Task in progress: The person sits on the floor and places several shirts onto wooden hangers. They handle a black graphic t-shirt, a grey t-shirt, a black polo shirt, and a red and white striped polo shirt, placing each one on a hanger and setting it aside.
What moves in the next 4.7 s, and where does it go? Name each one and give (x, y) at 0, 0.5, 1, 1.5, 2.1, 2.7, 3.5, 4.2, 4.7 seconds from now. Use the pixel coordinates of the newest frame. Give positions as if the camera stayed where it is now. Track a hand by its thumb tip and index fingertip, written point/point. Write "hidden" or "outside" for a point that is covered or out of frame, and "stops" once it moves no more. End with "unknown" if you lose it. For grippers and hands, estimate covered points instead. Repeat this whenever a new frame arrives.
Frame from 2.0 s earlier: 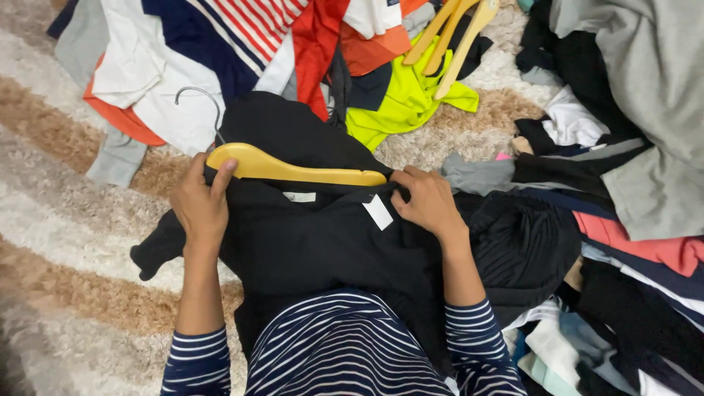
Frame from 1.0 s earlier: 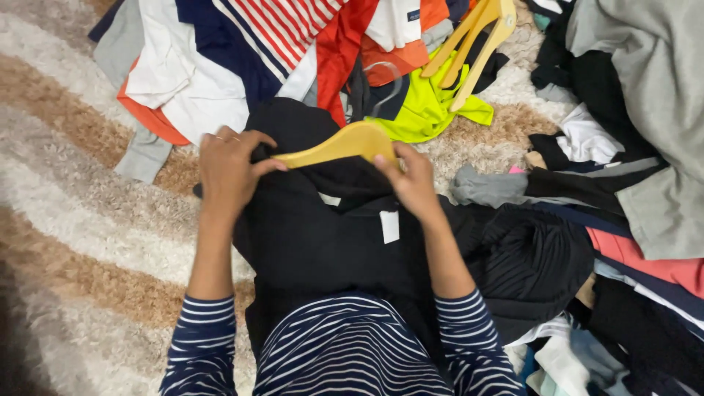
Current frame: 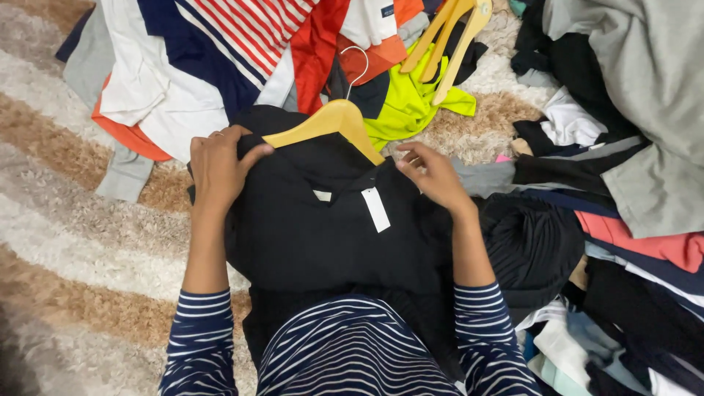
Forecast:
black polo shirt: (324, 242) (326, 241) (324, 240) (324, 241) (323, 236) (354, 239) (462, 187) (487, 197) (486, 215)
yellow wooden hanger: (340, 117) (343, 116) (343, 114) (343, 111) (344, 108) (389, 105) (628, 99) (673, 137) (589, 161)
left hand: (271, 146)/(249, 139) (282, 152)/(253, 138) (284, 150)/(255, 137) (283, 149)/(252, 135) (284, 145)/(254, 133) (317, 139)/(289, 121) (367, 171)/(354, 151) (465, 81)/(451, 45) (480, 164)/(482, 131)
right hand: (398, 167)/(397, 150) (380, 173)/(383, 138) (356, 142)/(365, 107) (355, 101)/(353, 101) (353, 129)/(366, 91) (434, 174)/(425, 168) (592, 190)/(591, 188) (625, 226)/(615, 227) (589, 230)/(589, 227)

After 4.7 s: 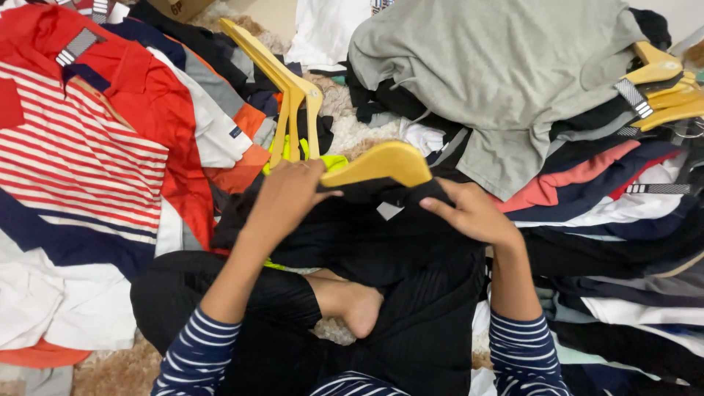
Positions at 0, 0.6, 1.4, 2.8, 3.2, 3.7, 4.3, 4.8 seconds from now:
black polo shirt: (357, 231) (337, 226) (326, 203) (459, 63) (512, 0) outside (358, 47) (358, 47)
yellow wooden hanger: (396, 158) (303, 149) (386, 95) outside (663, 44) (654, 40) (629, 39) hidden
left hand: (334, 196)/(320, 173) (297, 182)/(271, 159) (276, 166)/(221, 113) (343, 30)/(344, 33) (472, 72)/(463, 35) (452, 144)/(462, 121) (365, 202)/(370, 184) (250, 178)/(258, 170)
right hand: (424, 204)/(426, 201) (411, 213)/(413, 191) (416, 177)/(421, 174) (569, 62)/(569, 63) (586, 71)/(590, 78) (553, 85)/(594, 82) (451, 146)/(460, 123) (329, 196)/(328, 193)

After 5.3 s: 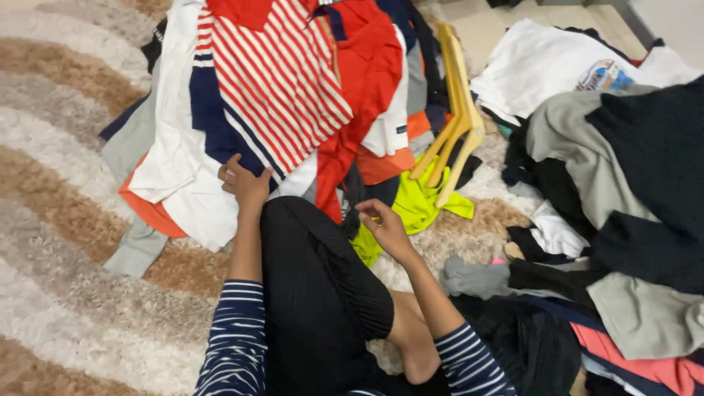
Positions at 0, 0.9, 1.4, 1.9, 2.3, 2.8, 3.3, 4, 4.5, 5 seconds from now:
red and white striped polo shirt: (280, 88) (273, 83) (262, 78) (313, 145) (330, 154) (350, 242) (355, 258) (358, 266) (360, 281) (340, 304)
left hand: (268, 168)/(238, 157) (253, 179)/(241, 178) (278, 206)/(279, 199) (255, 167)/(247, 161) (280, 166)/(267, 151) (248, 222)/(298, 226) (265, 259)/(263, 218) (279, 205)/(281, 214) (236, 286)/(232, 284) (299, 243)/(284, 239)
right hand: (361, 217)/(358, 208) (302, 178)/(305, 163) (331, 140)/(307, 147) (384, 151)/(374, 147) (399, 171)/(378, 173) (448, 231)/(428, 225) (463, 272)/(447, 261) (446, 259)/(429, 261) (476, 339)/(467, 325) (406, 267)/(404, 257)

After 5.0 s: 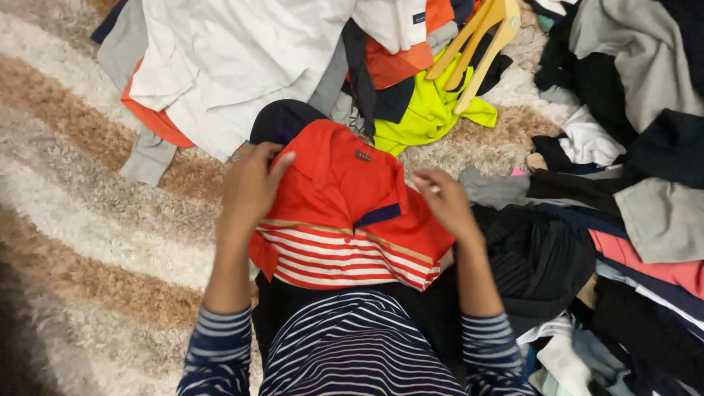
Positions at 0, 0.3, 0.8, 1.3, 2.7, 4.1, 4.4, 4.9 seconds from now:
red and white striped polo shirt: (341, 220) (352, 216) (341, 190) (328, 173) (385, 185) (385, 185) (385, 185) (349, 185)
pale wooden hanger: (510, 20) (510, 20) (510, 20) (510, 20) (521, 19) (525, 165) (518, 144) (487, 120)
left hand: (294, 156)/(280, 154) (313, 152)/(301, 152) (252, 138)/(227, 137) (324, 197)/(309, 209) (471, 128)/(477, 111) (403, 190)/(412, 197) (363, 136)/(374, 143) (292, 132)/(264, 107)
right hand: (415, 184)/(413, 174) (390, 169)/(388, 165) (392, 143)/(412, 117) (343, 208)/(342, 211) (505, 160)/(504, 150) (538, 144)/(598, 131) (531, 147)/(551, 142) (493, 149)/(514, 138)

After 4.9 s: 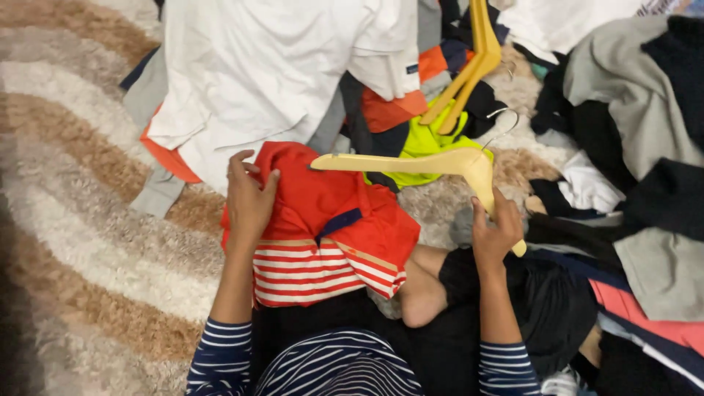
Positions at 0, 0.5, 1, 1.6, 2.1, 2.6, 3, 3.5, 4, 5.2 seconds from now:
red and white striped polo shirt: (319, 231) (288, 236) (281, 238) (298, 236) (310, 234) (309, 236) (315, 236) (307, 233) (293, 228) (303, 231)
pale wooden hanger: (473, 165) (397, 143) (307, 157) (295, 168) (275, 156) (262, 163) (263, 165) (261, 162) (271, 146) (279, 159)
left hand: (277, 175)/(252, 153) (250, 176)/(253, 155) (295, 180)/(288, 148) (296, 178)/(267, 142) (278, 163)/(264, 167) (257, 171)/(241, 177) (258, 173)/(234, 180) (260, 173)/(226, 173) (267, 153)/(236, 155) (284, 169)/(253, 158)
right hand: (472, 196)/(491, 186) (417, 177)/(431, 165) (347, 186)/(357, 168) (328, 193)/(336, 176) (349, 195)/(362, 195) (387, 211)/(373, 187) (397, 212)/(384, 188) (409, 211)/(379, 194) (382, 214)/(382, 198) (375, 203)/(376, 182)

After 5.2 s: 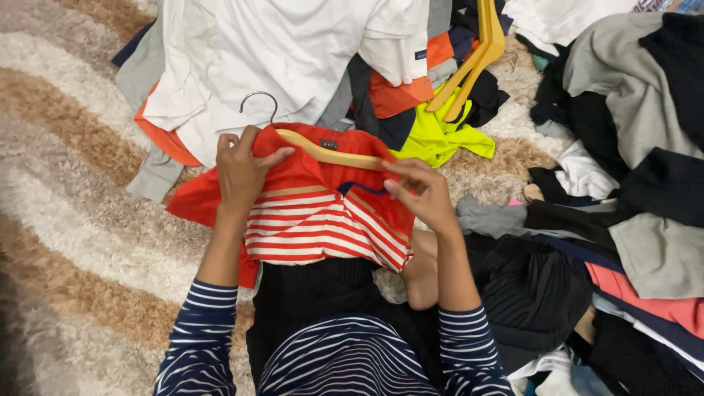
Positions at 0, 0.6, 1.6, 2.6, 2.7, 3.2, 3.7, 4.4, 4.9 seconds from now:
red and white striped polo shirt: (319, 207) (311, 220) (310, 219) (316, 207) (317, 207) (311, 204) (296, 235) (313, 229) (314, 228)
pale wooden hanger: (292, 137) (297, 157) (299, 170) (296, 130) (294, 131) (304, 129) (288, 142) (292, 148) (305, 154)
left hand: (292, 151)/(261, 139) (298, 168)/(274, 155) (295, 183)/(279, 163) (295, 137)/(261, 109) (294, 141)/(257, 105) (328, 246)/(321, 241) (285, 289)/(280, 306) (281, 148)/(270, 136) (295, 153)/(281, 141)
right hand: (383, 185)/(384, 164) (359, 169)/(359, 159) (355, 180)/(346, 174) (355, 171)/(350, 158) (347, 173)/(342, 154) (340, 158)/(341, 151) (337, 173)/(339, 168) (363, 182)/(375, 170) (338, 179)/(344, 170)

